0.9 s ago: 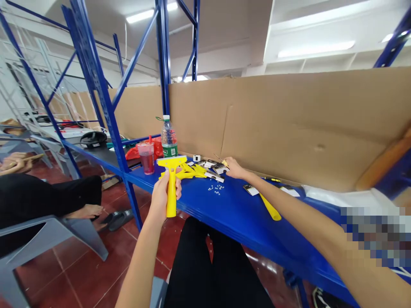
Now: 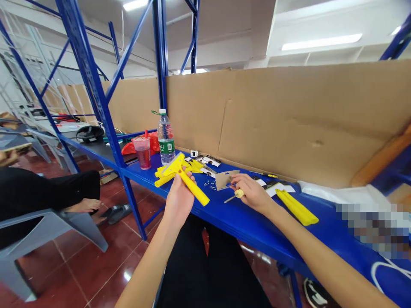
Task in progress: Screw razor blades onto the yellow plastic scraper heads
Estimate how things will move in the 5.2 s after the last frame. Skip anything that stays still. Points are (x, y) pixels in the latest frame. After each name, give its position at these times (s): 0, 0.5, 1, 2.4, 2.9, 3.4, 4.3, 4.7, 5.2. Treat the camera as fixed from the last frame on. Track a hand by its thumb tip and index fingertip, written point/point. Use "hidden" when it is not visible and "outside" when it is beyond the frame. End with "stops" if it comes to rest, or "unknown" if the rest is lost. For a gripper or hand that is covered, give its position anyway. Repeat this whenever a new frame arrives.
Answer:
yellow plastic scraper: (185, 178) (197, 177) (197, 181) (217, 190) (219, 186) (223, 187) (220, 192) (213, 194) (209, 189)
black and white cardboard sleeve: (226, 180) (212, 198) (214, 196) (211, 184) (207, 185) (214, 183) (213, 184) (207, 181) (201, 178)
yellow and black screwdriver: (236, 195) (229, 212) (236, 193) (238, 186) (233, 191) (233, 187) (234, 195) (232, 195) (234, 190)
left hand: (181, 169)/(184, 167) (195, 172)/(191, 171) (190, 174)/(189, 174) (208, 179)/(206, 177) (213, 185)/(207, 176) (204, 182)/(212, 175) (222, 195)/(219, 187) (211, 185)/(211, 181) (204, 180)/(204, 182)
right hand: (235, 186)/(234, 191) (226, 197)/(224, 205) (227, 191)/(232, 196) (222, 191)/(231, 197) (222, 207)/(228, 197) (222, 200)/(224, 188) (222, 212)/(222, 200) (221, 214)/(224, 202) (216, 207)/(222, 194)

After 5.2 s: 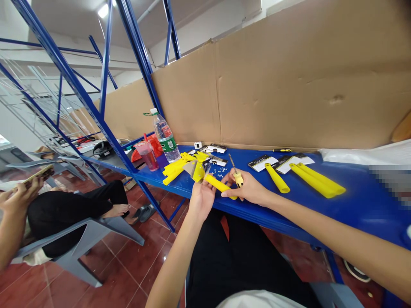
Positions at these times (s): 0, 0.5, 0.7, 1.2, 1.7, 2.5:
yellow plastic scraper: (211, 180) (216, 174) (215, 173) (203, 182) (206, 178) (263, 177)
black and white cardboard sleeve: (202, 170) (205, 168) (203, 163) (189, 170) (189, 173) (246, 170)
yellow and black screwdriver: (237, 176) (237, 176) (237, 176) (237, 184) (236, 179) (297, 200)
left hand: (204, 172)/(206, 173) (184, 169)/(204, 161) (207, 180)/(211, 165) (191, 167)/(197, 173) (191, 171)/(199, 164) (251, 166)/(250, 162)
right hand: (220, 196)/(227, 182) (220, 189)/(228, 179) (220, 190)/(228, 179) (220, 200)/(229, 190) (223, 189)/(230, 184) (283, 195)/(303, 203)

